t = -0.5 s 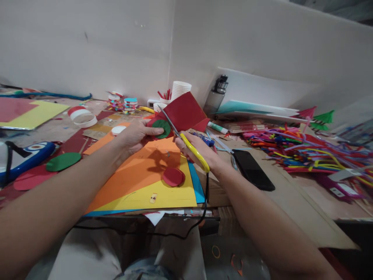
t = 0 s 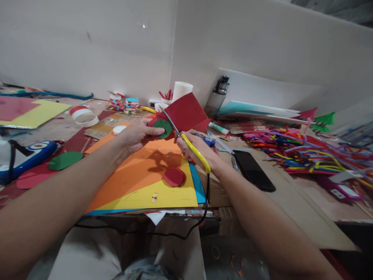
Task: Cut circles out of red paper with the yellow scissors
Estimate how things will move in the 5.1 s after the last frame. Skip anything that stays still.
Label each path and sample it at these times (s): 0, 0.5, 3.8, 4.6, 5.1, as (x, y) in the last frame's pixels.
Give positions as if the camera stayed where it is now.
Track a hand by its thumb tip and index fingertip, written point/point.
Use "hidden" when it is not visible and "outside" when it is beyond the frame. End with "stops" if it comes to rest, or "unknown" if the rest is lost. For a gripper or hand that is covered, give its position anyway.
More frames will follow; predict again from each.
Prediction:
yellow-handled scissors: (185, 139) (184, 141) hidden (175, 134) (174, 135)
green paper circle: (163, 129) (159, 130) (152, 123) (143, 116) (145, 115)
red paper sheet: (182, 116) (179, 120) (165, 125) (158, 113) (161, 110)
left hand: (167, 131)/(166, 126) (163, 134)/(163, 127) (159, 123)/(157, 120) (147, 115)/(143, 112) (150, 114)/(147, 111)

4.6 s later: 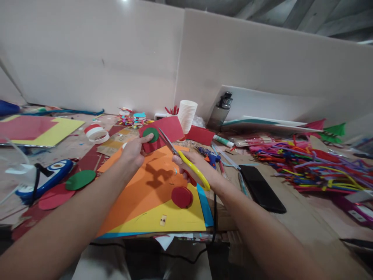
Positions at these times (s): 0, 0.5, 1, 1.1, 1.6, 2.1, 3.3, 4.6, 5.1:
yellow-handled scissors: (182, 156) (181, 156) (179, 156) (179, 155) (182, 155) (182, 154) (182, 156) (181, 161) (193, 145)
green paper circle: (151, 135) (152, 136) (154, 135) (154, 135) (158, 138) (161, 143) (161, 145) (156, 148) (156, 147)
red paper sheet: (165, 132) (168, 130) (169, 129) (169, 130) (173, 135) (178, 140) (180, 143) (174, 152) (173, 149)
left hand: (154, 135)/(151, 132) (157, 134)/(154, 131) (160, 133)/(157, 130) (160, 133)/(157, 130) (166, 138)/(162, 134) (168, 143)/(166, 140) (166, 145)/(165, 142) (160, 150)/(159, 149) (160, 149)/(159, 145)
right hand: (171, 158)/(178, 166) (169, 159)/(177, 166) (171, 159)/(178, 164) (172, 158)/(177, 163) (172, 157)/(179, 161) (174, 158)/(180, 162) (173, 159)/(182, 164) (171, 164)/(179, 170) (182, 151)/(184, 142)

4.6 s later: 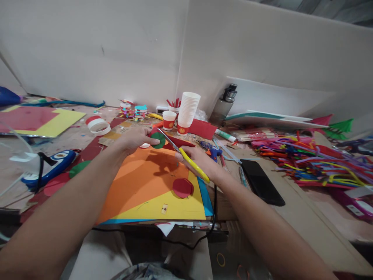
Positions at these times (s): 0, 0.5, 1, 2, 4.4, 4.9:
yellow-handled scissors: (183, 153) (196, 138) (177, 140) hidden (181, 148) (182, 145)
green paper circle: (158, 140) (158, 139) (168, 148) (159, 128) (161, 127) (163, 131)
red paper sheet: (176, 144) (175, 141) (173, 144) (170, 136) (165, 150) (165, 150)
left hand: (162, 141)/(161, 141) (162, 141)/(161, 137) (169, 151)/(168, 147) (163, 129)/(160, 127) (162, 128)/(161, 127) (166, 131)/(164, 130)
right hand: (173, 156)/(181, 162) (185, 143)/(187, 135) (173, 147)/(173, 135) unknown

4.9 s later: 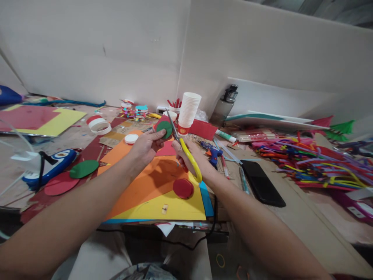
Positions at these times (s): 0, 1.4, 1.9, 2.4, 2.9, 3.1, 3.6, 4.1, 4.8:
yellow-handled scissors: (183, 145) (185, 144) (185, 145) (185, 146) (185, 147) (184, 148) (196, 136) (199, 138) (193, 139)
green paper circle: (164, 131) (164, 130) (164, 131) (162, 132) (159, 133) (157, 135) (169, 146) (178, 146) (175, 145)
red paper circle cutout: (163, 123) (163, 124) (162, 125) (161, 126) (158, 127) (156, 128) (170, 142) (182, 152) (178, 151)
left hand: (166, 131)/(165, 130) (170, 132)/(167, 130) (168, 132)/(165, 131) (166, 133)/(164, 132) (163, 135)/(160, 133) (161, 136)/(158, 134) (170, 149)/(169, 148) (181, 147)/(178, 146) (181, 145)/(175, 146)
right hand: (172, 142)/(175, 149) (173, 144)/(181, 150) (175, 145)/(185, 152) (173, 147)/(183, 152) (174, 148)/(183, 153) (174, 150)/(183, 155) (179, 143)/(186, 136) (180, 140)/(189, 134) (177, 139)/(186, 134)

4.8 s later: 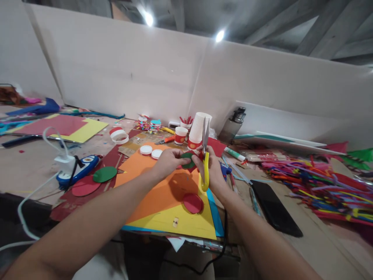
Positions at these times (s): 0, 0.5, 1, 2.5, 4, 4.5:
yellow-handled scissors: (205, 156) (198, 161) (195, 163) (197, 162) (199, 163) (199, 164)
green paper circle: (188, 160) (170, 141) (167, 138) (178, 147) (178, 150) (176, 151)
red paper circle cutout: (191, 166) (173, 137) (169, 134) (179, 143) (179, 145) hidden
left hand: (193, 160)/(187, 161) (174, 139)/(172, 142) (171, 136)/(166, 137) (183, 145)/(179, 146) (183, 149)/(179, 149) (181, 151)/(176, 151)
right hand: (191, 155)/(198, 151) (188, 161)/(191, 164) (184, 162)/(190, 171) (187, 162)/(191, 165) (189, 164)/(196, 168) (189, 165)/(197, 171)

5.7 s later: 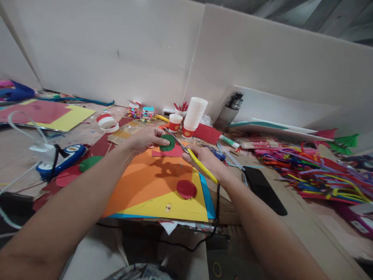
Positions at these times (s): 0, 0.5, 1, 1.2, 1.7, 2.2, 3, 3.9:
yellow-handled scissors: (191, 154) (191, 155) (194, 150) (196, 143) (204, 141) (199, 144) (192, 150) (191, 150)
green paper circle: (167, 143) (164, 145) (169, 149) (171, 150) (182, 144) (171, 135) (170, 136) (167, 137)
right hand: (180, 155)/(189, 161) (180, 158)/(191, 163) (183, 153)/(190, 157) (181, 151)/(186, 143) (187, 145)/(197, 138) unknown

